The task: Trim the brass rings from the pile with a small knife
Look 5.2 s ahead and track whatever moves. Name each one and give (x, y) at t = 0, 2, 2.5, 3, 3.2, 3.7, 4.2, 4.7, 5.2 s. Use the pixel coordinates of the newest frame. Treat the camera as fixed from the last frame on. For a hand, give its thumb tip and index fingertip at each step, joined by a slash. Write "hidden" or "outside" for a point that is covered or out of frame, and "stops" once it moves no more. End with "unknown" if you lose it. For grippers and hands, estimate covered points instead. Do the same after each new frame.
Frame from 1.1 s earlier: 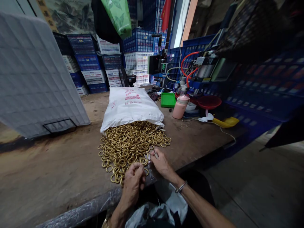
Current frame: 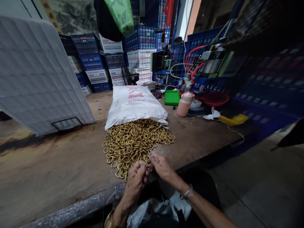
small knife with white-wrapped handle: (155, 158) (152, 153) (152, 151) (152, 152) (148, 160) (146, 160) (146, 160) (147, 160) (146, 162)
brass ring: (147, 168) (145, 155) (144, 158) (144, 162) (144, 163) (143, 163) (140, 161) (138, 165) (138, 168)
left hand: (146, 163)/(146, 170) (145, 153)/(147, 155) (145, 157)/(146, 162) (143, 159)/(143, 163) (142, 159)/(142, 163) (140, 160)/(140, 166) (139, 160)/(139, 163) (136, 162)/(138, 165) (137, 163)/(137, 167)
right hand: (150, 157)/(151, 164) (149, 153)/(147, 153) (146, 152)/(148, 155) (147, 152)/(147, 157) (152, 165)/(146, 163) (152, 162)/(147, 159) unknown

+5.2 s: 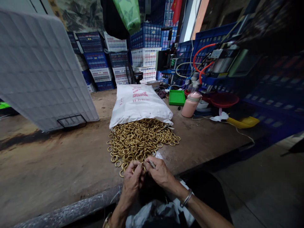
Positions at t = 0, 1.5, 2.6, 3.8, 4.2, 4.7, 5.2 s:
small knife with white-wrapped handle: (152, 163) (156, 160) (152, 170) (154, 167) (160, 157) (161, 160) (159, 160)
brass ring: (143, 169) (149, 184) hidden hidden hidden hidden hidden
left hand: (142, 164)/(142, 167) (150, 178)/(149, 181) (148, 200)/(147, 193) unknown
right hand: (144, 162)/(147, 169) (159, 164)/(154, 162) (155, 174)/(152, 169) (157, 170)/(152, 167) (159, 160)/(158, 162) (154, 163)/(155, 165) (153, 159)/(155, 166)

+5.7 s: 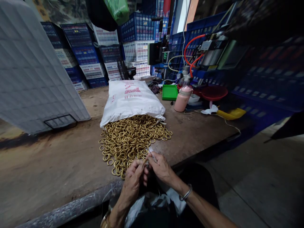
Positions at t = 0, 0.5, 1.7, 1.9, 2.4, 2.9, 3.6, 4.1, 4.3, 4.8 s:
small knife with white-wrapped handle: (153, 157) (152, 158) (149, 163) (147, 163) (148, 165) (144, 169) (143, 161) (149, 157) (149, 158) (146, 162)
handful of brass rings: (145, 163) (143, 171) (139, 168) (139, 168) (139, 170) (137, 172) (127, 186) (130, 172) (137, 171) (137, 167)
left hand: (144, 163)/(145, 167) (143, 169)/(143, 175) (140, 167)/(142, 172) (141, 168)/(142, 174) (138, 167)/(139, 172) (138, 170)/(138, 179) (128, 172)/(132, 174) (137, 169)/(137, 166) (139, 170)/(143, 167) (140, 168)/(141, 174)
right hand: (148, 157)/(148, 164) (156, 164)/(151, 161) (142, 162)/(143, 167) (140, 162)/(143, 169) (145, 165)/(144, 169) (152, 171)/(146, 166) (146, 164)/(142, 159) (145, 162)/(145, 163) (143, 165)/(142, 164) (139, 164)/(142, 168)

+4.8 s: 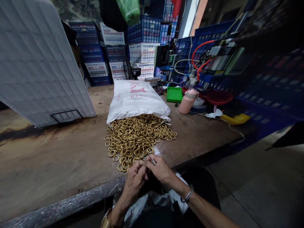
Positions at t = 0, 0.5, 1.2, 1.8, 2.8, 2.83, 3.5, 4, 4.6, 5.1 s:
small knife with white-wrapped handle: (152, 160) (154, 160) (156, 155) (146, 160) (156, 149) (155, 149) (156, 150) (150, 158) (146, 159) (150, 156)
handful of brass rings: (144, 164) (145, 166) (139, 171) (128, 178) (146, 158) (146, 158) (147, 157) (146, 161) (124, 171) (133, 173)
left hand: (148, 165)/(148, 171) (144, 164)/(145, 171) (137, 169)/(139, 173) (130, 164)/(132, 168) (148, 153)/(148, 158) (149, 154)/(149, 158) (146, 154)/(147, 160) (146, 157)/(146, 162) (126, 158)/(127, 157) (139, 160)/(138, 160)
right hand: (145, 161)/(148, 166) (149, 159)/(149, 164) (159, 160)/(154, 157) (152, 162)/(147, 158) (148, 149)/(152, 154) (148, 149)/(152, 154) (150, 149)/(151, 155) (156, 164)/(149, 160) (149, 162)/(147, 159) (152, 159)/(147, 156)

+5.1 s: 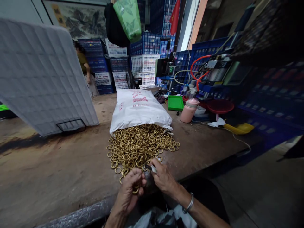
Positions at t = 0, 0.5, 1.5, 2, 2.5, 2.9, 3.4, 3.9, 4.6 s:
small knife with white-wrapped handle: (153, 168) (153, 165) (150, 170) (152, 164) (144, 179) (151, 169) (153, 163) (152, 165) (148, 173)
handful of brass rings: (136, 187) (144, 169) (145, 169) (143, 179) (115, 184) (125, 189) (142, 176) (143, 172) (142, 175)
left hand: (142, 173)/(141, 173) (148, 169)/(147, 173) (146, 166)/(145, 172) (141, 170)/(141, 175) (117, 169)/(119, 167) (128, 174)/(129, 176) (146, 176)/(149, 172) (144, 171)/(145, 177) (141, 170)/(142, 174)
right hand: (155, 172)/(150, 169) (146, 163)/(148, 170) (155, 173)/(150, 174) (158, 169)/(153, 166) (147, 183)/(145, 176) (153, 171)/(150, 171) (147, 169)/(147, 170) (145, 166)/(147, 171) (153, 179)/(147, 177)

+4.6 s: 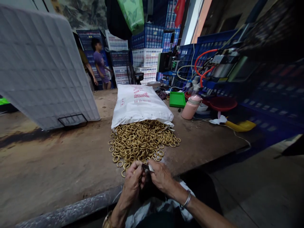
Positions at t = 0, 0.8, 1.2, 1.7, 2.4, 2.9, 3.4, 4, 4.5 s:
small knife with white-wrapped handle: (149, 167) (149, 167) (153, 163) (142, 169) (156, 158) (156, 163) (157, 160) (151, 171) (165, 157)
handful of brass rings: (143, 168) (145, 167) (126, 180) (114, 183) (135, 172) (144, 175) (146, 177) (146, 179) (156, 206)
left hand: (143, 164)/(143, 168) (143, 166)/(143, 173) (129, 165)/(129, 169) (117, 171)/(119, 165) (142, 167)/(143, 165) (151, 168)/(150, 174) (150, 169)/(151, 174) (150, 170)/(149, 176) (162, 197)/(159, 204)
right hand: (154, 172)/(148, 171) (153, 172)/(148, 172) (156, 168)/(152, 168) (147, 172)/(143, 169) (150, 165)/(149, 162) (147, 164)/(151, 170) (151, 160)/(150, 168) (158, 176)/(150, 172) (168, 162)/(164, 160)

